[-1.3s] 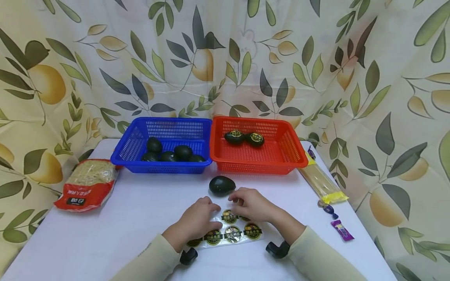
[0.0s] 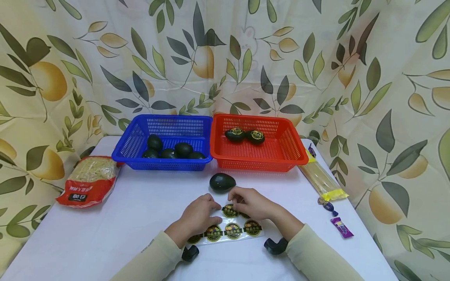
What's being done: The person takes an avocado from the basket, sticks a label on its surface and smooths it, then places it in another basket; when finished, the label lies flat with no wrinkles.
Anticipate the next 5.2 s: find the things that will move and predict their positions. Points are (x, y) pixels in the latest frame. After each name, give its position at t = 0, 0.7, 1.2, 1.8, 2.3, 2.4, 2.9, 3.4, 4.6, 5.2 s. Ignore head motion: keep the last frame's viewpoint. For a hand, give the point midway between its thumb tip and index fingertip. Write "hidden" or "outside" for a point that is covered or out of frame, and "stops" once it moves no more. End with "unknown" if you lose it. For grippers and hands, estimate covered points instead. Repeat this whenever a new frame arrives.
dark green avocado: (222, 182) (222, 182) (222, 182) (222, 182) (221, 184) (221, 184) (222, 184) (224, 184) (275, 140) (274, 132)
round black and gold label: (230, 210) (225, 197) (221, 178) (222, 179) (221, 179) (221, 179) (221, 180) (222, 182) (272, 136) (272, 130)
left hand: (230, 215) (227, 198) (224, 179) (222, 178) (227, 177) (228, 176) (225, 179) (224, 182) (234, 159) (234, 160)
right hand: (239, 203) (235, 192) (236, 176) (234, 177) (230, 177) (229, 176) (232, 178) (226, 183) (277, 139) (278, 133)

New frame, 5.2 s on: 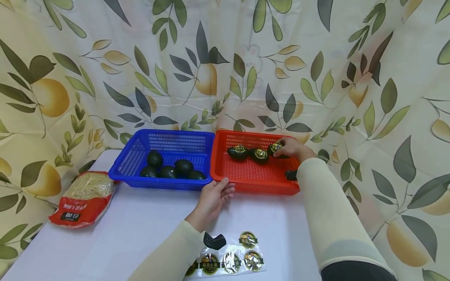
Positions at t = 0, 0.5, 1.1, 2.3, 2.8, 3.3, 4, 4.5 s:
dark green avocado: (184, 167) (184, 167) (184, 167) (184, 167) (183, 167) (179, 159) (219, 206) (219, 208)
left hand: (236, 179) (236, 179) (212, 189) (147, 176) stops
right hand: (283, 150) (279, 153) (238, 143) (186, 156) (189, 163) (187, 159) (228, 206) (229, 203)

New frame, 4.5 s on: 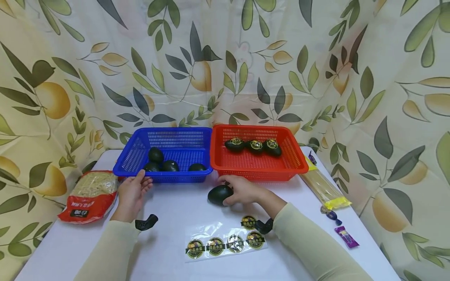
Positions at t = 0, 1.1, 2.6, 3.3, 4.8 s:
round black and gold label: (248, 222) (248, 221) (236, 208) (222, 190) (223, 190)
left hand: (151, 170) (247, 225) (240, 208) (226, 192) (228, 190)
right hand: (229, 191) (256, 219) (244, 203) (236, 187) (232, 189)

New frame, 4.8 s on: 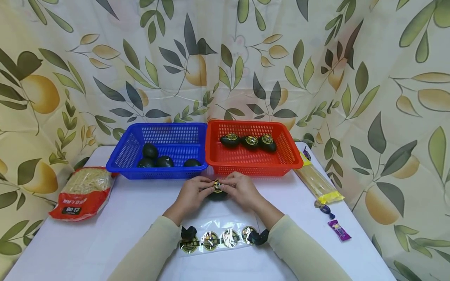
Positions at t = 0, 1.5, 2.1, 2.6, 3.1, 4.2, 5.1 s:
dark green avocado: (217, 191) (240, 190) (234, 141) (229, 143) (224, 154) hidden hidden
round black and gold label: (218, 186) (243, 185) (238, 136) (230, 139) (225, 150) hidden hidden
left hand: (223, 186) (228, 176) (229, 165) (228, 165) (228, 165) (141, 168) (132, 168)
right hand: (227, 185) (249, 188) (245, 141) (237, 142) (232, 152) (185, 153) (190, 163)

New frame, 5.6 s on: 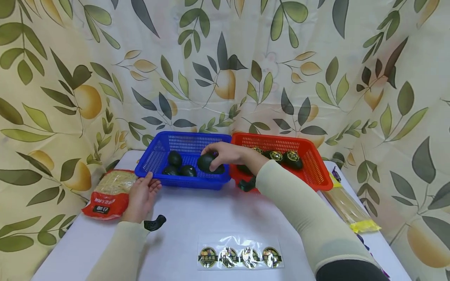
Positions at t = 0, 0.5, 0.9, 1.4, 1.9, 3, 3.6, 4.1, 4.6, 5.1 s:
dark green avocado: (210, 163) (239, 203) (242, 202) (245, 199) stops
round black and gold label: (207, 257) (207, 257) (207, 257) (207, 257) (207, 257) (213, 247) (227, 224) (246, 205) (247, 192) (247, 194)
left hand: (158, 174) (158, 173) (160, 173) (208, 214) (214, 252) (213, 252) (231, 223) (246, 207) (249, 194) (249, 194)
right hand: (214, 164) (244, 203) (249, 202) (251, 199) (221, 250) (224, 245) (239, 227) (259, 202) (262, 192) (260, 192)

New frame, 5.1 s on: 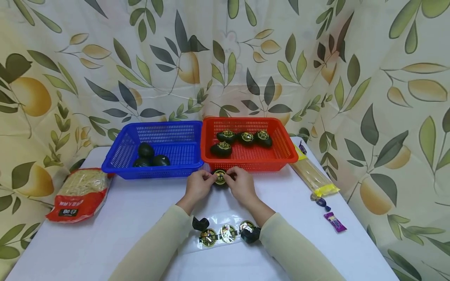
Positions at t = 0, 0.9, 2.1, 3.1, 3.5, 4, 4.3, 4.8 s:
dark green avocado: (220, 180) (222, 186) (223, 188) (242, 137) (241, 142) (242, 151) (248, 151) hidden
round black and gold label: (219, 177) (221, 182) (222, 185) (239, 133) (238, 139) (238, 148) (247, 146) hidden
left hand: (223, 178) (228, 180) (226, 178) (226, 162) (226, 161) (226, 161) (217, 172) (133, 169)
right hand: (233, 174) (230, 181) (228, 186) (246, 135) (246, 140) (245, 146) (232, 133) (187, 137)

